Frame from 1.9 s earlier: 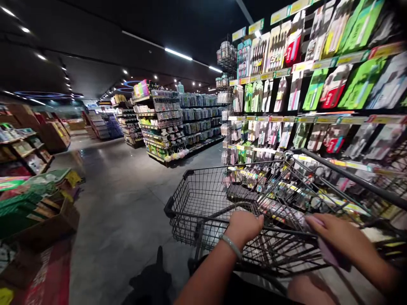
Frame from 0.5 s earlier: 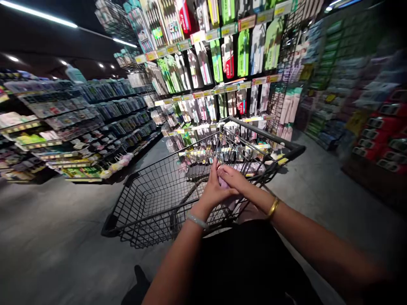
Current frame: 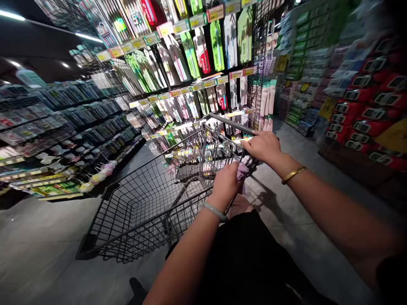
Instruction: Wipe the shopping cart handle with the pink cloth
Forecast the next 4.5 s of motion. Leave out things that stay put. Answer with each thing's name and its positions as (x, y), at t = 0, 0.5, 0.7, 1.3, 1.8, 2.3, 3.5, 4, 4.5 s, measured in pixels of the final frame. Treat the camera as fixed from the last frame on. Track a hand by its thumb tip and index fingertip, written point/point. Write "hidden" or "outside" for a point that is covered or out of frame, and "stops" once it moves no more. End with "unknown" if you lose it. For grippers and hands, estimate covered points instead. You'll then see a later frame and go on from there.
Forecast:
pink cloth: (242, 171) (234, 177) (224, 183) (224, 183) (217, 186) (215, 189) (198, 196) (203, 199) (201, 194)
black wire shopping cart: (178, 191) (177, 188) (176, 187) (176, 189) (179, 185) (179, 186) (177, 185) stops
left hand: (236, 177)/(236, 165) (230, 185)/(228, 174) (223, 187)/(218, 176) (221, 187)/(218, 175) (213, 192)/(213, 182) (211, 194)/(209, 183) (200, 206)/(197, 191) (211, 207)/(202, 184) (202, 202)/(196, 194)

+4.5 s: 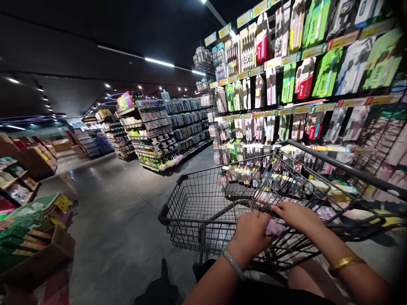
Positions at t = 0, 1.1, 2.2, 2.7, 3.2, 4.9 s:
pink cloth: (275, 228) (246, 226) (251, 234) (251, 234) (252, 230) (245, 226)
black wire shopping cart: (247, 199) (238, 206) (238, 210) (239, 210) (244, 208) (243, 207)
left hand: (273, 237)/(267, 224) (249, 233)/(242, 223) (248, 247)/(250, 233) (248, 246)/(249, 232) (253, 237)/(247, 227) (253, 232)/(240, 223)

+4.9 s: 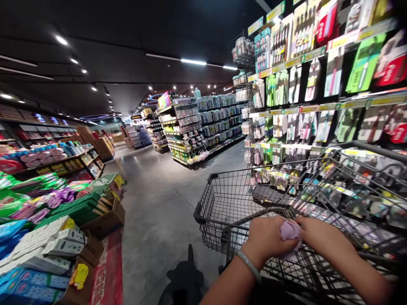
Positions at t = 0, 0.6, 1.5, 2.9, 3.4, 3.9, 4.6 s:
pink cloth: (291, 234) (292, 222) (332, 229) (332, 232) (280, 214) (270, 210) (272, 214)
black wire shopping cart: (286, 212) (308, 212) (378, 237) (375, 236) (366, 236) (366, 237) (358, 234)
left hand: (303, 242)/(283, 229) (300, 225)/(286, 218) (343, 223)/(324, 221) (345, 238)/(338, 233) (287, 224)/(285, 221) (278, 221)/(274, 217) (277, 217)/(275, 209)
right hand: (296, 224)/(297, 232) (303, 213)/(305, 220) (349, 221)/(354, 229) (366, 223)/(371, 234) (366, 222)/(370, 234) (368, 223)/(371, 236) (354, 224)/(358, 232)

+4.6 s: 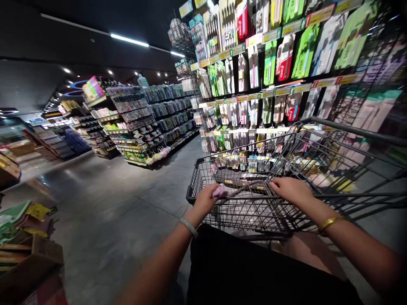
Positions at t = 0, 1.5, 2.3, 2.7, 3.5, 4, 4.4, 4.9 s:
pink cloth: (219, 192) hidden (220, 207) (234, 206) (245, 203) (259, 207) (263, 206) (274, 213)
black wire shopping cart: (270, 188) (265, 186) (259, 185) (259, 186) (264, 183) stops
left hand: (222, 194)/(222, 188) (195, 184)/(191, 179) (213, 185)/(211, 178) (225, 190)/(222, 198) (224, 190)/(223, 193) (252, 202)/(247, 194) (250, 198)/(247, 195) (265, 191)/(265, 189)

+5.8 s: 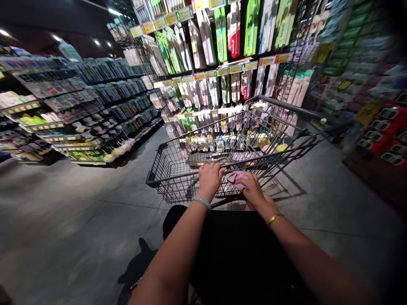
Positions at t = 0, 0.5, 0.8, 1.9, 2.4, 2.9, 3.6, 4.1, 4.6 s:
pink cloth: (236, 179) (243, 177) (256, 169) hidden hidden (218, 167) (212, 170) (203, 171) (195, 172)
black wire shopping cart: (221, 155) (221, 154) (220, 153) (206, 166) (204, 155) (204, 155) (204, 155) (204, 155) (192, 159)
left hand: (224, 167)/(220, 169) (229, 163)/(225, 159) (241, 162)/(236, 164) (219, 169)/(221, 165) (226, 175)/(220, 171) (210, 168)/(209, 165) (205, 172)/(199, 169) unknown
right hand: (247, 183)/(236, 181) (253, 182)/(242, 179) (261, 177)/(253, 173) unknown

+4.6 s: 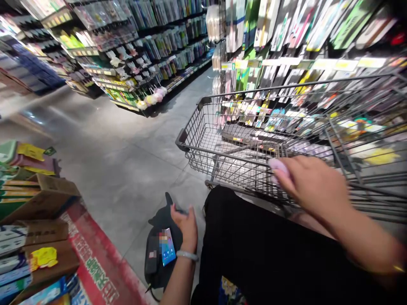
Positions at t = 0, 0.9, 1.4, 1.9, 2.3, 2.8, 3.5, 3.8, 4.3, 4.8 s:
pink cloth: (279, 169) (273, 169) (293, 179) (335, 182) outside hidden hidden hidden hidden hidden
black wire shopping cart: (277, 144) (310, 144) (322, 151) (319, 160) (342, 162) (338, 162) (318, 160) hidden hidden hidden
left hand: (191, 204)/(178, 196) (268, 157)/(261, 166) (263, 159)/(255, 168) (254, 154)/(245, 164) (259, 152)/(249, 160) (355, 177)/(315, 183) (295, 170)/(274, 183) unknown
right hand: (275, 171)/(281, 165) (280, 171)/(283, 171) (301, 179)/(300, 179) (343, 194)/(339, 183) outside unknown

